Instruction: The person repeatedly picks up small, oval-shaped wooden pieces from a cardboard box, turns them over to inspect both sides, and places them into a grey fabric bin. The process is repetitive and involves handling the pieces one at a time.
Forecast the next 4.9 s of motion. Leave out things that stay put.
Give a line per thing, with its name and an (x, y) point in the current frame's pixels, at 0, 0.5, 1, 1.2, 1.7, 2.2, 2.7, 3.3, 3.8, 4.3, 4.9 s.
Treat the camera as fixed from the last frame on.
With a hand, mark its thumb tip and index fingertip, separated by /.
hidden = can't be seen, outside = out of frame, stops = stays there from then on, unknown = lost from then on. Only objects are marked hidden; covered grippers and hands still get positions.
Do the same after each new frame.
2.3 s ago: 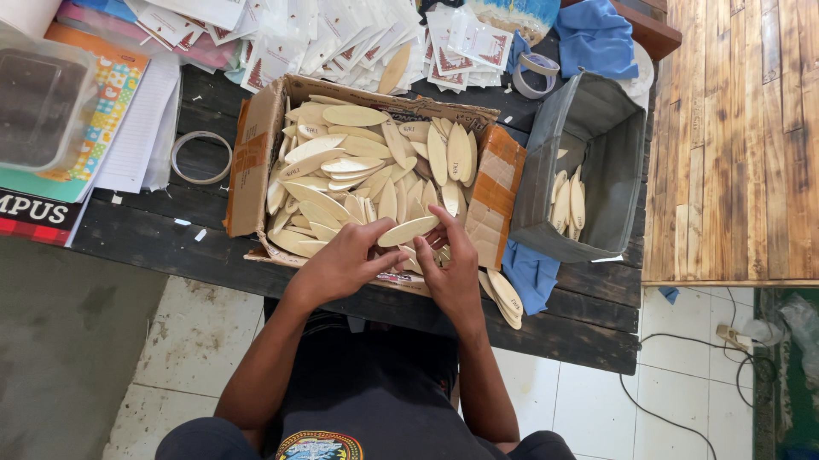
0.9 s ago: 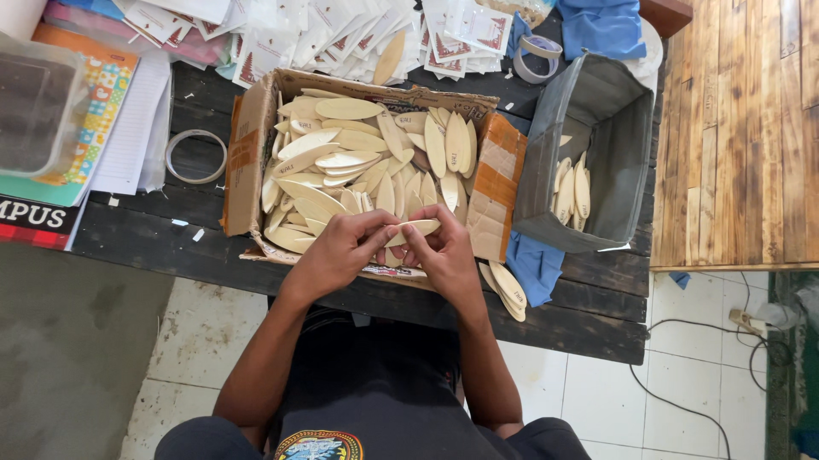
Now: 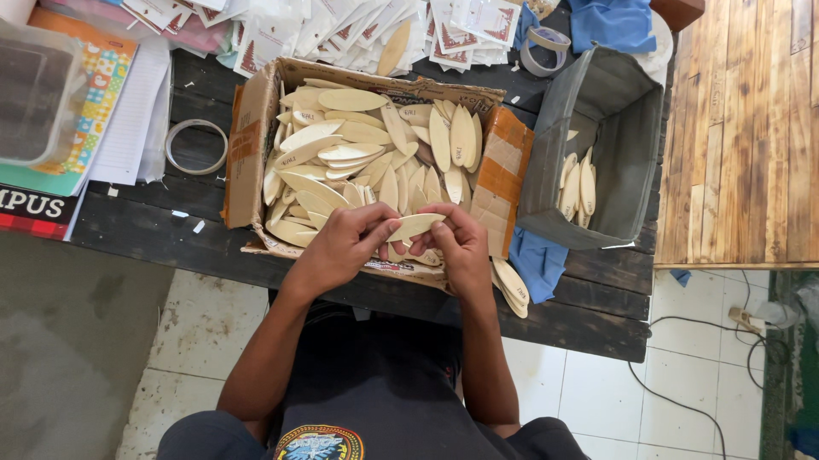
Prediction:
oval wooden piece: (413, 226) (410, 231) (410, 229) (410, 229) (410, 231) (410, 234) (411, 234) (408, 231) (403, 228) (409, 218) (410, 204)
left hand: (401, 224)/(408, 233) (398, 227)/(402, 239) (398, 223)/(401, 238) (398, 224)/(400, 239) (399, 229)/(400, 243) (399, 234)/(402, 244) (400, 232)/(403, 242) (403, 236)/(409, 236) (411, 231)/(406, 247) (408, 221)/(427, 206) (411, 202)/(421, 209)
right hand: (436, 222)/(423, 209) (428, 228)/(418, 218) (431, 223)/(416, 214) (433, 224)/(416, 212) (429, 225)/(417, 214) (429, 231)/(413, 216) (430, 230)/(415, 214) (424, 230)/(412, 212) (415, 230)/(400, 213) (420, 226)/(406, 209) (409, 209)/(425, 168)

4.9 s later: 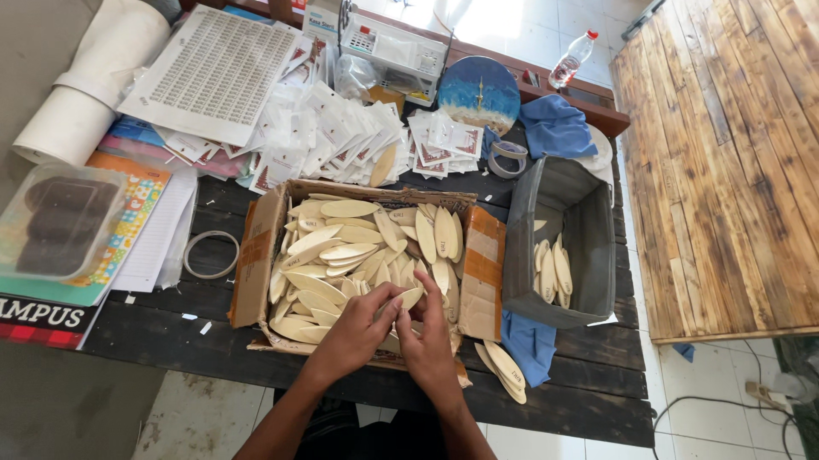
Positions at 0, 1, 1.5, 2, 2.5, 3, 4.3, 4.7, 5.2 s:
left hand: (402, 300)/(411, 306) (395, 302)/(403, 304) (391, 300)/(401, 305) (401, 301)/(403, 307) (409, 306)/(411, 304) (403, 316)/(412, 295) (405, 330)/(419, 316) (409, 334)/(422, 307) (410, 323)/(422, 301)
right hand: (401, 306)/(413, 269) (399, 312)/(397, 289) (399, 313)/(398, 290) (402, 308)/(402, 292) (431, 296)/(433, 289) (423, 297)/(423, 285) (412, 300)/(403, 286) (424, 294)/(418, 283) (423, 294)/(415, 281)

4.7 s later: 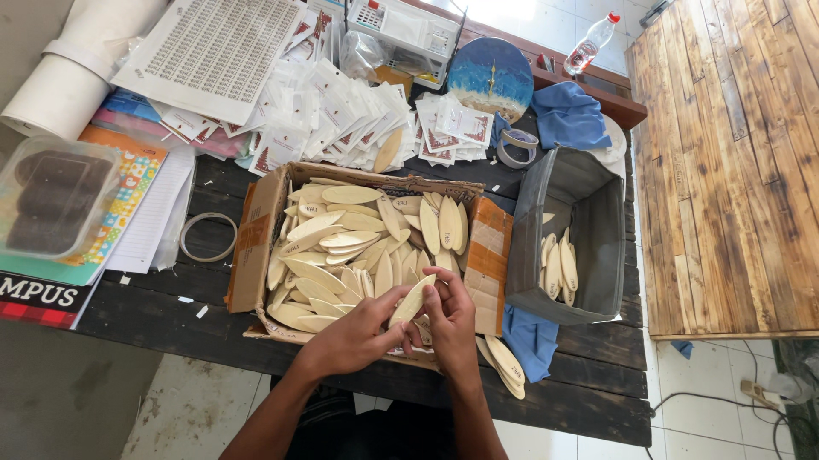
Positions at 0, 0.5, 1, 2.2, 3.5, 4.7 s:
oval wooden piece: (412, 302) (415, 300) (412, 304) (409, 302) (414, 301) (397, 291)
left hand: (411, 326)/(425, 298) (414, 315)/(426, 292) (415, 308)/(430, 284) (414, 307)/(426, 291) (413, 304)/(424, 292) (385, 276)/(387, 287)
right hand: (428, 285)/(422, 273) (427, 285)/(419, 271) (430, 285)/(424, 287) (428, 283)/(414, 283) (422, 289)/(425, 284) (405, 301)/(409, 287)

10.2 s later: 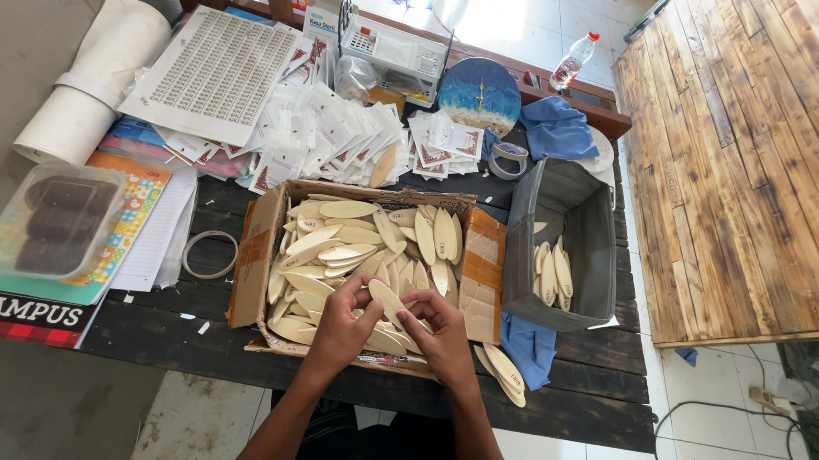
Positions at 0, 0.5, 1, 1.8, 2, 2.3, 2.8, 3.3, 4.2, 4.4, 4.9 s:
oval wooden piece: (389, 304) (391, 301) (393, 319) (413, 305) (416, 305) (417, 298) (416, 296) (409, 291) (407, 300) (406, 298) (400, 296)
left hand: (383, 302)/(387, 295) (384, 285)/(387, 294) (387, 288)/(384, 311) (401, 300)/(399, 307) (403, 304)/(397, 319) (404, 305)/(390, 325) (409, 309)/(394, 329) (403, 303)/(409, 299) (394, 302)/(406, 282) (386, 298)/(403, 283) (374, 304)/(400, 281)
right hand: (398, 313)/(399, 303) (399, 311)/(399, 305) (397, 312)/(394, 311) (432, 296)/(431, 289) (437, 293)/(436, 286) (429, 293)/(433, 280) (422, 295)/(429, 264) (421, 295)/(425, 265) (423, 295)/(415, 289) (422, 292)/(411, 287) (418, 290)/(408, 285)

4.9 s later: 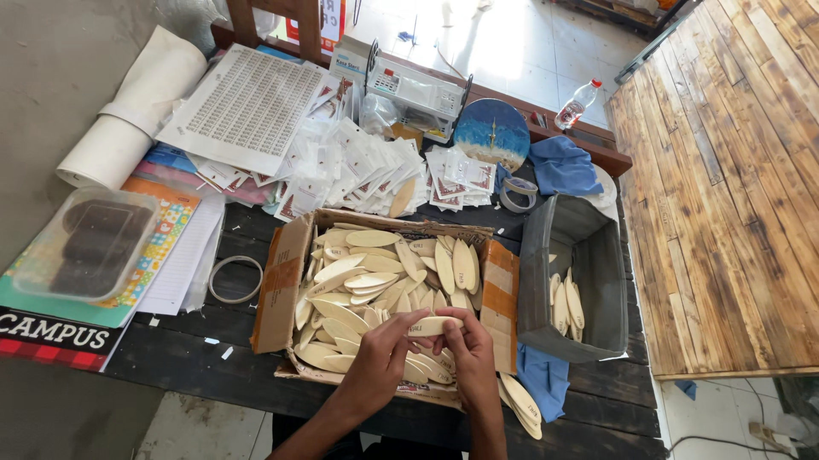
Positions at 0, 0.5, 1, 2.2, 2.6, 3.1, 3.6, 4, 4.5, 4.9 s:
oval wooden piece: (433, 326) (437, 330) (434, 334) (577, 280) (564, 291) (567, 300) (571, 312) stops
oval wooden piece: hidden hidden hidden hidden hidden hidden hidden (453, 321) (426, 324) (437, 329)
left hand: (407, 333)/(433, 311) (428, 336)/(436, 318) (422, 328)/(433, 316) (432, 345)/(430, 323) (432, 344)/(427, 325) (409, 344)/(429, 324) (417, 339)/(429, 314) (430, 333)/(433, 303) (411, 322)/(402, 308) (417, 326)/(418, 314)
right hand: (447, 320)/(435, 315) (449, 326)/(442, 314) (443, 330)/(435, 323) (574, 290)/(591, 287) (551, 296)/(560, 296) (539, 298)/(536, 286) (436, 337)/(429, 311) (458, 320)/(459, 310) (436, 344)/(445, 338) (456, 331)/(459, 319)

